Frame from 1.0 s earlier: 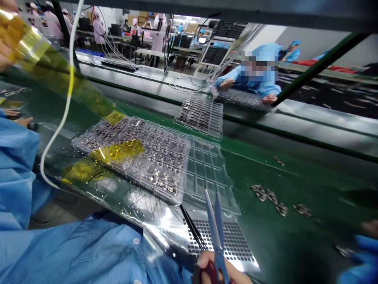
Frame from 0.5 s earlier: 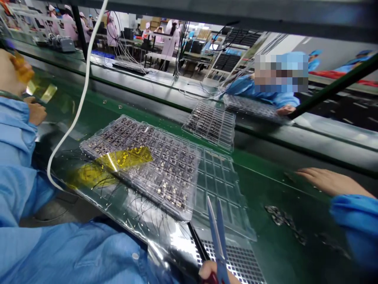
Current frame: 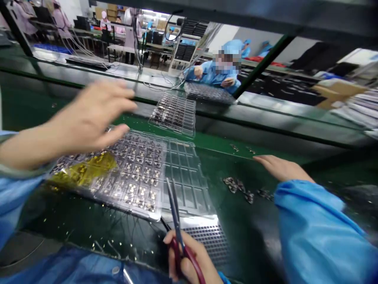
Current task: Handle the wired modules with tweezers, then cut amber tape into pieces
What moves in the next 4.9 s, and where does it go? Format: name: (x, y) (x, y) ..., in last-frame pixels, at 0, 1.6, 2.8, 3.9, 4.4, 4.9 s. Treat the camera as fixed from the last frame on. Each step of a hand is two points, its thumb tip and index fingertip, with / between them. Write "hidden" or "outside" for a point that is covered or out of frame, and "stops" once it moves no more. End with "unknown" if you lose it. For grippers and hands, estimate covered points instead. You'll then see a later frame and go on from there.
red-handled scissors: (178, 235) hidden (174, 222) (176, 224) (190, 222) (195, 229)
amber tape strip: (84, 171) (84, 171) (84, 171) hidden (121, 208) (131, 200)
clear plastic tray partly filled with modules: (174, 114) (170, 108) (146, 117) (119, 130) stops
left hand: (122, 129)/(132, 109) (173, 132)/(172, 129) (128, 120)/(132, 115) unknown

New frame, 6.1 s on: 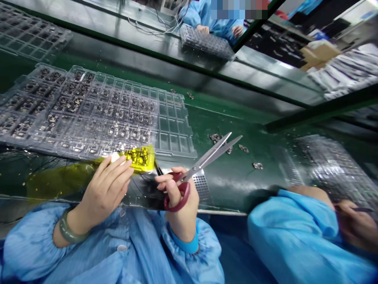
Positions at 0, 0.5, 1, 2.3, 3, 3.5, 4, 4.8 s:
red-handled scissors: (190, 174) (181, 172) (192, 183) (199, 182) (194, 184) (196, 188) (166, 225) (152, 194)
amber tape strip: (94, 170) (102, 175) (104, 160) (96, 165) (95, 169) (91, 169) (88, 167) (90, 173)
left hand: (125, 181)/(135, 171) (131, 190)/(139, 183) (142, 180)/(153, 179) (130, 178)/(130, 174) (129, 180)/(124, 176) (128, 181)/(124, 178) (122, 174)/(120, 171) (124, 185)/(125, 182)
right hand: (164, 176)/(171, 170) (153, 175)/(162, 170) (156, 183)/(167, 176) (163, 183)/(174, 177) (163, 183)/(171, 177) (183, 200)/(174, 186) (184, 275)/(156, 239) (150, 222)/(138, 203)

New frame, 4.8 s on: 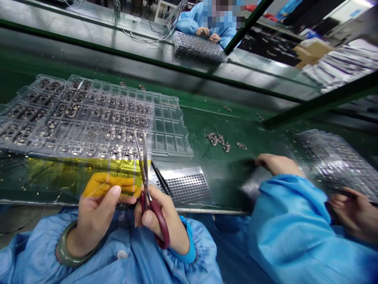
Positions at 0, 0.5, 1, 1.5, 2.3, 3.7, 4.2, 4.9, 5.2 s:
red-handled scissors: (147, 192) (147, 190) (147, 190) (152, 215) (139, 205) (135, 200) (135, 198) (133, 194) (134, 194)
left hand: (121, 185)/(122, 182) (122, 186)/(123, 186) (121, 186)/(124, 184) (116, 174)/(120, 173) (120, 173)/(124, 176) (122, 173)/(129, 178) (121, 173)/(128, 178) (120, 173)/(128, 173) (121, 172)/(128, 171)
right hand: (144, 217)/(135, 202) (138, 217)/(132, 194) (139, 218)/(132, 192) (152, 261)/(138, 218) (131, 246)/(126, 203) (122, 232)/(124, 200) (121, 229)/(124, 203) (116, 230)/(124, 207) (112, 234)/(125, 210)

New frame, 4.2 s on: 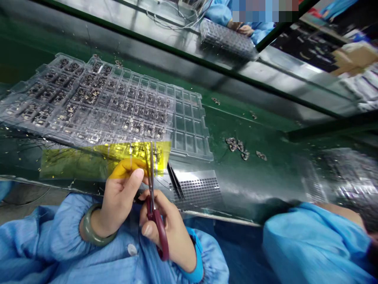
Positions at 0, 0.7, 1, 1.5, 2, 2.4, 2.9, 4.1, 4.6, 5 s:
red-handled scissors: (152, 197) (151, 194) (151, 193) (154, 192) (155, 190) (156, 189) (156, 189) (160, 191) (182, 206) (205, 181)
amber tape strip: (106, 161) (106, 161) (106, 161) (110, 162) (108, 163) (108, 164) (108, 165) (112, 163) (99, 157) (113, 162)
left hand: (139, 169)/(144, 175) (138, 169)/(145, 170) (139, 169)/(144, 168) (146, 173)/(143, 193) (145, 173)/(146, 191) (147, 176)/(150, 195) (147, 175)/(151, 188) (151, 177)/(155, 187) (137, 163)/(145, 166) (150, 177)/(158, 182)
right hand: (141, 231)/(138, 200) (135, 231)/(138, 205) (130, 233)/(139, 207) (135, 231)/(141, 203) (136, 223)/(141, 201) (139, 221)/(141, 199) (140, 222)/(141, 197) (145, 220)/(143, 197) (174, 250)/(167, 212) (163, 180)/(175, 171)

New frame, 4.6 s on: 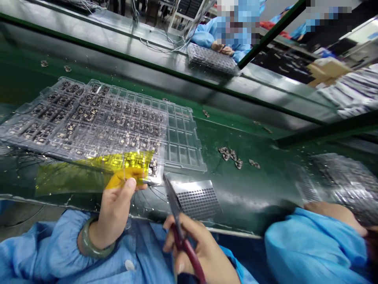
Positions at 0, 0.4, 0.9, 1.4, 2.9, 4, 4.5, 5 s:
red-handled scissors: (177, 219) (196, 192) (168, 234) (154, 214) (151, 213) (149, 210) (147, 209) (149, 206)
amber tape strip: (96, 172) (109, 176) (104, 164) (113, 170) (109, 175) (107, 176) (108, 178) (108, 179)
left hand: (132, 177)/(140, 179) (144, 190)/(153, 194) (126, 166)/(128, 168) (136, 176)/(138, 176) (135, 179)/(137, 179) (133, 183)/(142, 188) (133, 186)/(142, 193) (136, 188)/(145, 191)
right hand: (170, 266)/(163, 226) (157, 192)/(168, 183) outside/(157, 226) (149, 257)/(138, 212) (138, 253)/(138, 216) (133, 250)/(136, 221) (133, 250)/(135, 220) (135, 244)/(134, 216)

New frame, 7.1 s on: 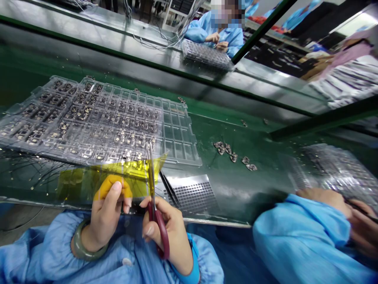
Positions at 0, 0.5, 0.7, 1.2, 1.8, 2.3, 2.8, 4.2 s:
red-handled scissors: (153, 201) (154, 200) (154, 200) (154, 212) (157, 220) (151, 208) (151, 206) (155, 202)
amber tape strip: (111, 180) (111, 180) (111, 180) (112, 173) (109, 171) (113, 175) (113, 175) (117, 182)
left hand: (118, 180)/(125, 196) (119, 181)/(125, 199) (119, 181)/(126, 200) (117, 176)/(124, 188) (122, 171)/(126, 171) (128, 174)/(132, 171) (128, 174)/(132, 173) (134, 185)/(140, 187)
right hand: (143, 227)/(139, 208) (145, 227)/(139, 206) (143, 227)/(139, 206) (151, 256)/(138, 211) (160, 268)/(144, 224) (143, 249)/(139, 215) (144, 245)/(140, 215) (144, 235)/(143, 212)

